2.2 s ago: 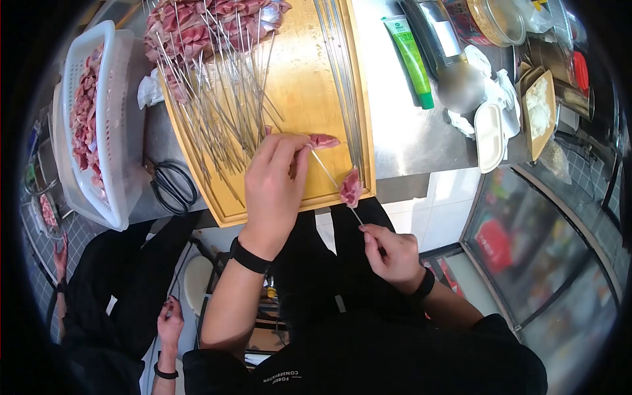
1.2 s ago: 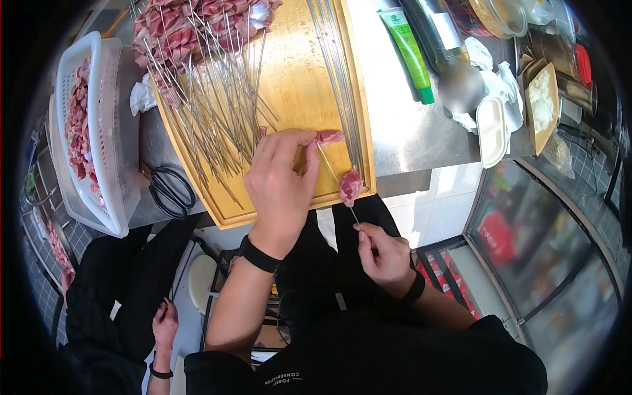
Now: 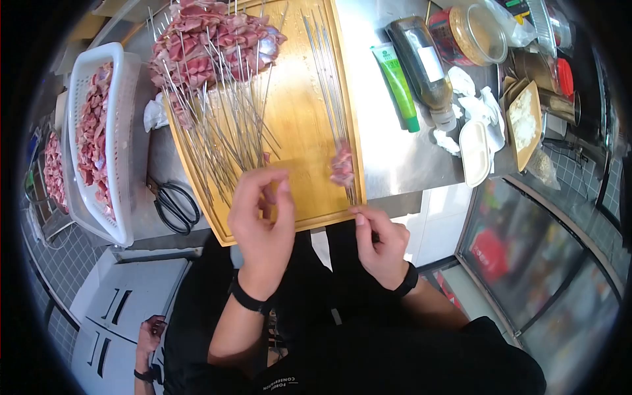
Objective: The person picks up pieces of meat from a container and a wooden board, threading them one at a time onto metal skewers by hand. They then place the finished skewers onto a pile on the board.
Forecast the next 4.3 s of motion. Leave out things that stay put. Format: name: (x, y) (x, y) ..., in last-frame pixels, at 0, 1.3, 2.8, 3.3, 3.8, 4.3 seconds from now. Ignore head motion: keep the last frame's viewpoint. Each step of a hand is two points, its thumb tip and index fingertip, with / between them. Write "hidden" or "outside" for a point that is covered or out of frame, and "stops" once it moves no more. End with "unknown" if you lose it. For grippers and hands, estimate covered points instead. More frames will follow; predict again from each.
metal skewer with meat pieces: (344, 178) (303, 149) (310, 164) stops
raw meat piece: (343, 154) (300, 127) stops
thin metal skewer: hidden (321, 88) (339, 208) (287, 171) (329, 223) (381, 242)
left hand: (286, 185)/(285, 179) (288, 182)/(295, 160) (340, 213)/(342, 207) (285, 181)/(292, 178) (298, 224)/(310, 221) (312, 256)/(310, 267)
right hand: (355, 216)/(351, 209) (332, 120)/(340, 121) (341, 248)/(347, 238) (412, 240)/(407, 237) (355, 225)/(351, 212) (381, 206)/(377, 192)

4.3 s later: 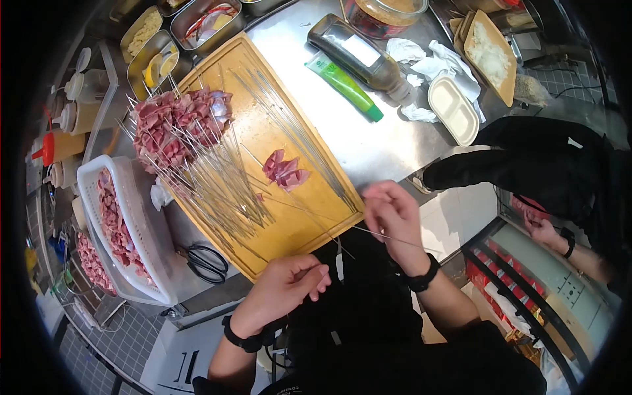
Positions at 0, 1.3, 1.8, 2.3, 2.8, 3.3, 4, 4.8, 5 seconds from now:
thin metal skewer: (385, 236) (355, 230) (343, 222) (335, 225) (330, 226) (329, 225) stops
left hand: (322, 269)/(325, 280) (341, 243)/(340, 235) (301, 178)/(294, 172) (300, 177)/(296, 170) (299, 174)/(294, 173) (296, 175)/(293, 173) (290, 167)/(285, 162) stops
right hand: (374, 202)/(363, 191) (373, 218)/(367, 217) (352, 240)/(346, 220) (352, 244)/(342, 223) (342, 248)/(337, 224) (340, 242)/(333, 222) (338, 238)/(331, 217) (341, 238)/(331, 214) (339, 237)/(329, 211)

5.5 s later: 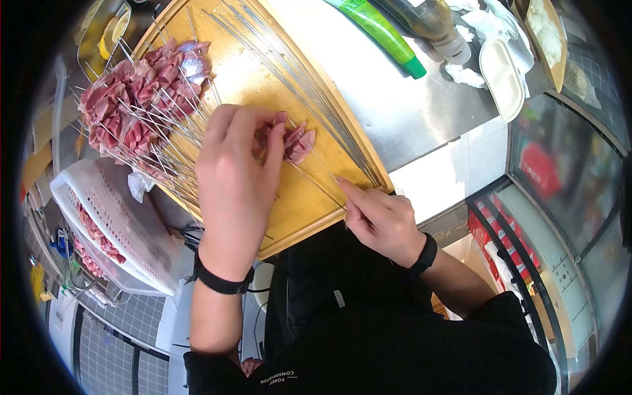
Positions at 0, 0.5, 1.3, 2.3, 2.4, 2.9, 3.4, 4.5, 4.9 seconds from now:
metal skewer with meat pieces: (295, 166) (295, 166) (297, 159) (241, 173) (216, 170) (178, 110) (190, 121) hidden hidden
raw meat piece: (267, 126) (265, 124) hidden (174, 190) (145, 190) hidden hidden hidden hidden
thin metal skewer: (336, 179) (335, 179) (313, 145) (253, 164) (228, 160) (188, 100) (197, 112) hidden hidden
left hand: (270, 127)/(265, 120) (272, 129)/(265, 125) (274, 135)/(269, 128) (154, 215)/(150, 201) (126, 218)/(126, 206) (123, 301)/(115, 272) (132, 257)/(111, 244) (133, 268)/(121, 259) (113, 283)/(104, 269)
right hand: (351, 205)/(342, 178) (354, 210)/(343, 178) (337, 172)/(316, 148) (257, 249)/(245, 225) (236, 257)/(223, 235) (144, 207)/(149, 191) (326, 130)/(331, 111) (317, 105)/(329, 100) (313, 109)/(326, 102)

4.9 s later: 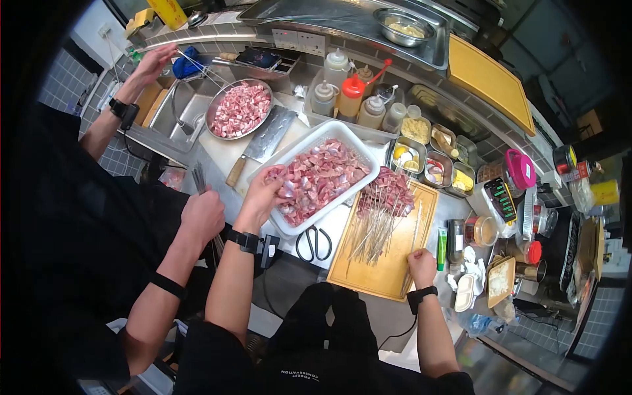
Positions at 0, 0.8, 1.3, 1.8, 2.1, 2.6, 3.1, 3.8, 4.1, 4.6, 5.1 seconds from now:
thin metal skewer: (416, 235) (415, 238) (420, 257) (406, 281) (397, 290) (394, 290) (393, 285) (455, 298) (485, 302) (402, 283) (399, 283)
raw meat piece: (274, 176) (281, 177) (400, 262) stops
left hand: (283, 178)/(284, 167) (284, 179)/(285, 172) (399, 258)/(398, 258) (394, 268)/(398, 261) (394, 265)/(395, 261) stops
right hand: (413, 254)/(415, 256) (415, 254)/(416, 256) (417, 283)/(416, 285) (406, 305)/(408, 302) (401, 313)/(403, 311) (399, 312)/(400, 312) (396, 310)/(399, 309) (471, 315)/(474, 309) (479, 306)/(475, 303) (407, 299)/(406, 298) (405, 298)/(404, 297)

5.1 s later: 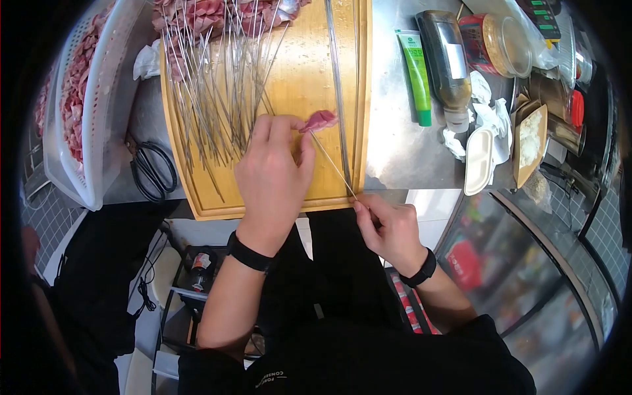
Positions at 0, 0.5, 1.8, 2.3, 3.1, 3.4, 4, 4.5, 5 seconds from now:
thin metal skewer: (338, 172) (335, 168) (346, 145) (366, 162) (333, 179) (324, 179) (365, 178) (326, 188) (323, 187)
raw meat piece: (319, 120) (321, 119) (348, 158) (367, 168) (338, 178) (333, 177) (364, 176) (332, 182) (329, 179)
raw meat piece: hidden hidden (54, 139) (320, 140) (310, 135) (312, 134) (318, 143) stops
left hand: (300, 135)/(297, 130) (304, 137)/(301, 134) (51, 153)/(50, 149) (316, 138)/(322, 132) (284, 147)/(288, 133) (292, 146)/(287, 143) (305, 152)/(308, 140) (293, 155)/(291, 148) (297, 159)/(298, 155)
right hand: (359, 204)/(356, 201) (356, 201)/(356, 197) (362, 201)/(356, 197) (376, 209)/(370, 205) (350, 218)/(350, 213) (345, 221)/(345, 215) (373, 215)/(367, 212) (348, 227)/(347, 222) (339, 221)/(338, 216)

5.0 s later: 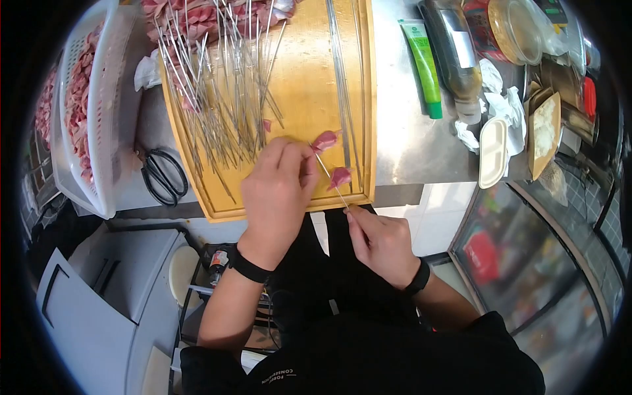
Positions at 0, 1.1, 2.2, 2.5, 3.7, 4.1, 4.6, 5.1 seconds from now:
thin metal skewer: (334, 185) (347, 156) (367, 163) (359, 166) (332, 176) (330, 172) (330, 171) (329, 165)
raw meat piece: (340, 177) (351, 167) (371, 167) (363, 171) (344, 178) (342, 176) (343, 176) (332, 162)
raw meat piece: (324, 141) (343, 149) (363, 148) (353, 154) (334, 156) (333, 155) (333, 154) (327, 144)
raw meat piece: hidden (180, 107) (328, 138) (322, 137) (322, 135) (315, 125) stops
left hand: (305, 158)/(305, 154) (174, 111)/(168, 109) (313, 148)/(323, 134) (307, 164)/(314, 155) (305, 149)/(301, 146) (302, 148)/(298, 145) (299, 141)/(302, 133) (305, 149)/(305, 140)
right hand: (351, 219)/(350, 213) (365, 207)/(360, 204) (384, 207)/(377, 204) (377, 212)/(375, 206) (352, 219)/(350, 215) (352, 216)/(352, 210) (354, 214)/(354, 209) (346, 193)/(344, 187)

